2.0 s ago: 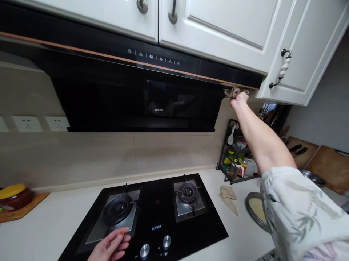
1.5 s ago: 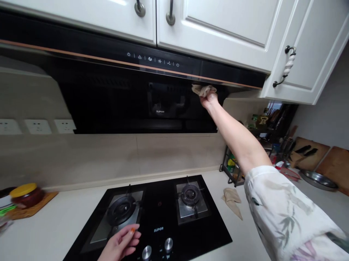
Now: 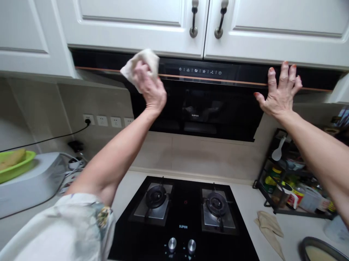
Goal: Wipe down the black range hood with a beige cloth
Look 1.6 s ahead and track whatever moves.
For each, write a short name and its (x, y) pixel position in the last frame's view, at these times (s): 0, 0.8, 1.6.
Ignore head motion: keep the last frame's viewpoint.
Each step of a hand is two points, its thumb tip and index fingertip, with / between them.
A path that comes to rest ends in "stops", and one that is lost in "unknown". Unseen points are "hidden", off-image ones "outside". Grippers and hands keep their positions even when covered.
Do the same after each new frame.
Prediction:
beige cloth: (141, 66) (100, 61) (162, 70)
left hand: (162, 76)/(154, 61) (123, 73)/(110, 56) (174, 87)/(176, 72)
right hand: (255, 93)/(269, 69) (265, 91)/(278, 68) (259, 95)/(276, 67)

